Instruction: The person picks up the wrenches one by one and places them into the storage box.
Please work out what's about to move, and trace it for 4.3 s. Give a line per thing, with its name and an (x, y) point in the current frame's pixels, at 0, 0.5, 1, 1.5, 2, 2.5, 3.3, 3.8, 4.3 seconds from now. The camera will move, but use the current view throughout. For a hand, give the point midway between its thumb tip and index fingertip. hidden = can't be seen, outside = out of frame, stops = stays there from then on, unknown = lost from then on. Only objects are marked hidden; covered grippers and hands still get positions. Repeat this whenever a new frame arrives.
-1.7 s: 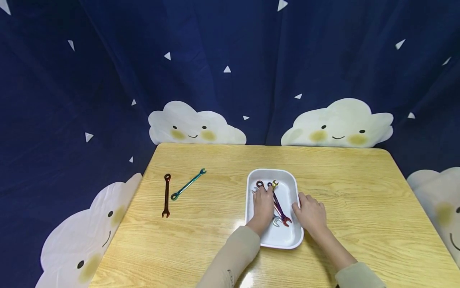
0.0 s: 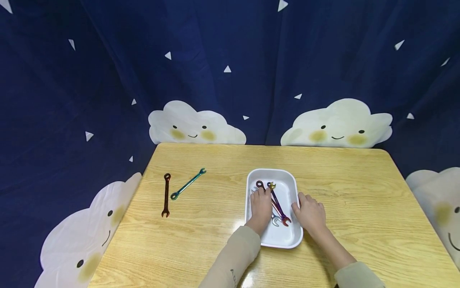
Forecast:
left hand: (269, 192) (272, 192) (273, 187) (273, 183) (268, 181) (259, 177) (238, 175) (227, 176) (219, 177)

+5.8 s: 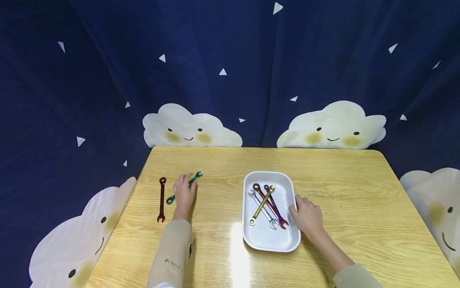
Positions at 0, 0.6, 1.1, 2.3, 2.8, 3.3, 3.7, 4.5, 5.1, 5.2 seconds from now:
teal wrench: (184, 187) (185, 187) (185, 187) (185, 188) (185, 188) (186, 189) (187, 190) (190, 191) (195, 191) (195, 191)
left hand: (197, 178) (197, 178) (196, 179) (198, 179) (198, 179) (198, 180) (199, 180) (202, 182) (206, 182) (207, 182)

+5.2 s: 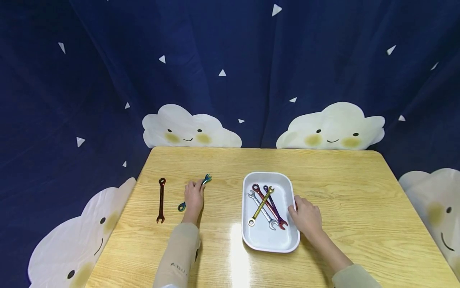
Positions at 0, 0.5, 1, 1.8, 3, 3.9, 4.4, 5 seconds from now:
teal wrench: (195, 192) (199, 192) (203, 190) (211, 187) (228, 185) (243, 187) (253, 191) (263, 193)
left hand: (206, 183) (210, 181) (214, 180) (221, 176) (238, 173) (254, 175) (264, 178) (274, 181)

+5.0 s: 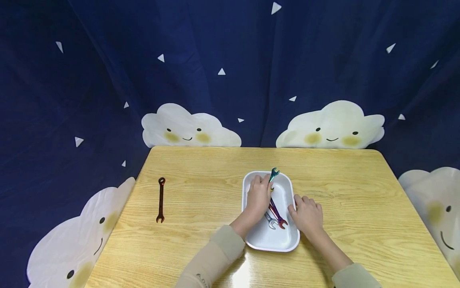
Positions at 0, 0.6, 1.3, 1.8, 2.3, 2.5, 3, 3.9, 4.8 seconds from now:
teal wrench: (262, 192) (266, 197) (269, 205) (269, 207) stops
left hand: (274, 180) (276, 187) (280, 193) (279, 196) (275, 197) (276, 197) (277, 198) (278, 197) (280, 193)

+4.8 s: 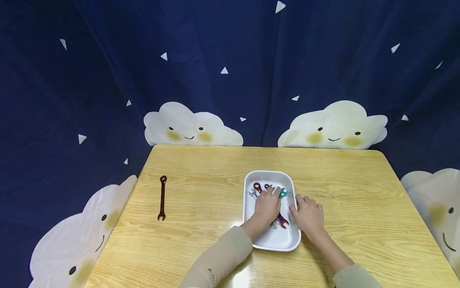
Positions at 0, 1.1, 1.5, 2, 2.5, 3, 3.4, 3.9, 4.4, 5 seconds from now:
left hand: (281, 193) (266, 181) (254, 176) (239, 173) (227, 173) (213, 172) (205, 171) (193, 171) (181, 173) (170, 182)

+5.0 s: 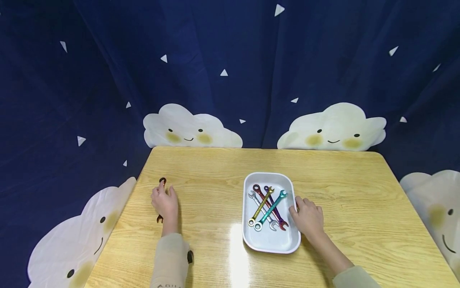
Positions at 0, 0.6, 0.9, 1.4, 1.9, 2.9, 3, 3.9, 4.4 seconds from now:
left hand: (170, 183) (164, 189) (164, 191) (166, 193) stops

